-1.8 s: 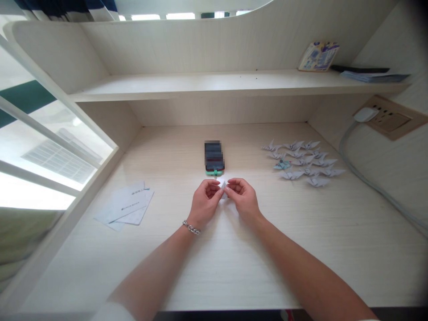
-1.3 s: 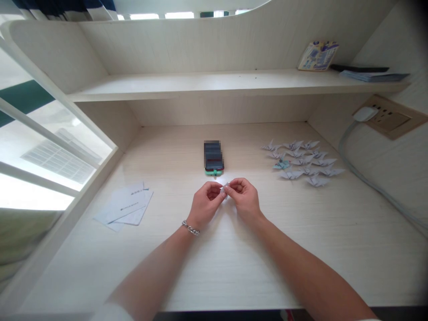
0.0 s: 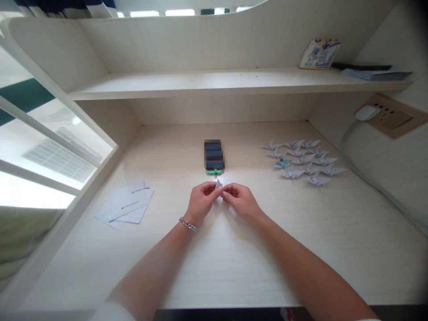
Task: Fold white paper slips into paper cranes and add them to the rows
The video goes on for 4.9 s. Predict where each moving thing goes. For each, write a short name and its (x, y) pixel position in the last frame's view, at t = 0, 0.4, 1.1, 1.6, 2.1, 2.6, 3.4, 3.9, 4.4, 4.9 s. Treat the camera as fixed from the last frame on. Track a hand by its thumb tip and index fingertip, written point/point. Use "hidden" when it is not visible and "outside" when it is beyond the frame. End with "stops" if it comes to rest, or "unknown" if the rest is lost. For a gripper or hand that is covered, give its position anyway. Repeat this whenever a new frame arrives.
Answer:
white paper crane: (219, 186) (218, 189) (217, 191) (218, 187) (222, 189) (222, 190) (222, 193) (222, 194) (221, 198) (221, 198)
left hand: (222, 190)/(221, 187) (221, 188)/(220, 192) (220, 188)/(219, 193) (221, 190)/(220, 192) (221, 189)/(223, 192) (222, 190)/(224, 191) (223, 192)/(223, 196) (223, 192)/(222, 197) stops
right hand: (222, 192)/(221, 193) (220, 196)/(220, 201) (219, 198)/(220, 203) (222, 193)/(220, 195) (226, 190)/(224, 189) (226, 190)/(226, 186) (225, 193)/(225, 189) (226, 193)/(225, 193) (227, 198)/(227, 199) (227, 197)/(225, 199)

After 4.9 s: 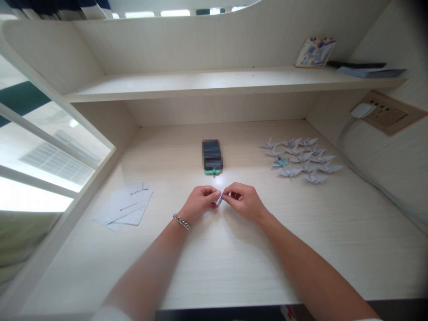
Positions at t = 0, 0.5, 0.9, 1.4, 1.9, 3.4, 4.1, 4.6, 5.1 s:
white paper crane: (219, 198) (220, 197) (220, 194) (219, 192) (218, 189) stops
left hand: (222, 194)/(222, 200) (222, 193)/(222, 198) (221, 192)/(222, 196) (221, 192)/(223, 193) (220, 190)/(222, 190) stops

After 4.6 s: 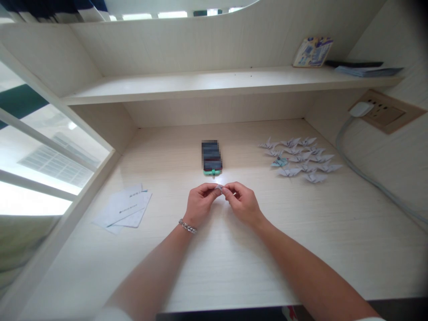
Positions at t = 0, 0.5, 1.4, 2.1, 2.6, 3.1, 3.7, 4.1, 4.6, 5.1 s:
left hand: (221, 192)/(222, 188) (221, 190)/(221, 189) (222, 190)/(221, 186) (223, 194)/(219, 185) (221, 195)/(216, 192) (222, 193)/(220, 197) (219, 192)/(217, 187) (218, 191)/(216, 187) (220, 194)/(219, 191) (220, 193)/(219, 201)
right hand: (225, 190)/(222, 191) (225, 190)/(222, 191) (225, 190)/(224, 194) (225, 190)/(225, 194) (228, 186)/(227, 192) (224, 192)/(223, 192) (225, 191)/(223, 191) (227, 189)/(226, 183) (224, 197)/(230, 204) (226, 192)/(228, 201)

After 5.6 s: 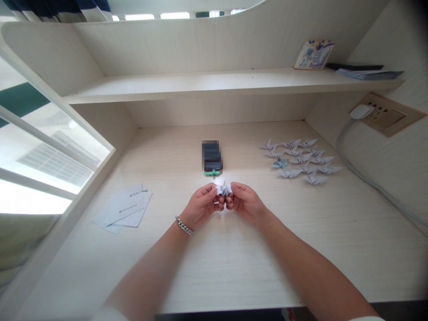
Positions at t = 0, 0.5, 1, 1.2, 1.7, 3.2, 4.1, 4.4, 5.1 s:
right hand: (232, 186)/(229, 195) (229, 190)/(229, 199) (228, 193)/(231, 201) (230, 191)/(229, 198) (231, 190)/(230, 197) (239, 179)/(239, 194) (235, 182)/(237, 189) (239, 176)/(239, 186) (229, 187)/(229, 189)

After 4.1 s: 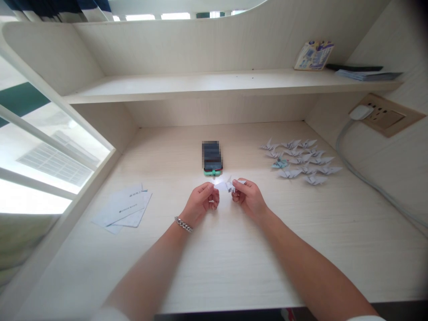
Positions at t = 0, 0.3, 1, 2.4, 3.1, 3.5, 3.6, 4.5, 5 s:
white paper crane: (227, 186) (225, 186) (223, 185) (346, 179) (338, 178) stops
left hand: (214, 186)/(215, 195) (216, 187)/(216, 193) (218, 187)/(219, 194) (231, 197)/(224, 198) (231, 197)/(224, 198) (230, 198)/(224, 198) (231, 198)/(224, 198) (228, 198)/(226, 200) (211, 208)/(212, 209)
right hand: (234, 182)/(237, 189) (239, 176)/(239, 186) (229, 187)/(228, 189) (349, 181)/(347, 183) (342, 181)/(340, 182) (339, 182)/(340, 182) (338, 183)/(340, 182) (327, 195)/(328, 198) (241, 203)/(240, 206)

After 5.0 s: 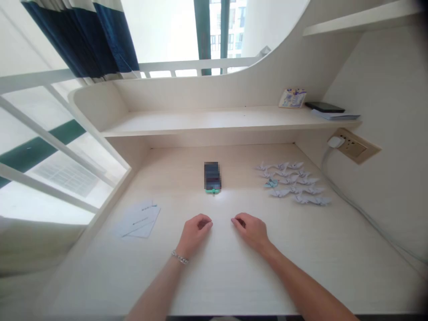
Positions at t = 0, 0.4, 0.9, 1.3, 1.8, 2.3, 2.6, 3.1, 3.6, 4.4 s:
white paper slip with printed text: (138, 223) (138, 223) (142, 225) (140, 221) (140, 220) (140, 222) (140, 222) (147, 216) (206, 218) (221, 229)
left hand: (211, 223)/(212, 223) (174, 234)/(174, 232) (138, 220)/(121, 227) (130, 224)/(123, 226) (124, 221)/(125, 233) (123, 226)/(121, 227) (123, 225)/(121, 227) (133, 222)/(134, 226) (196, 223)/(195, 226) (211, 227)/(212, 232)
right hand: (236, 219)/(236, 222) (227, 217)/(228, 220) (227, 220)/(228, 222) (227, 219)/(228, 220) (226, 218)/(229, 219) (226, 218)/(229, 218) (226, 219)/(228, 219) (226, 218)/(228, 219) (216, 217)/(217, 221) (231, 216)/(230, 219)

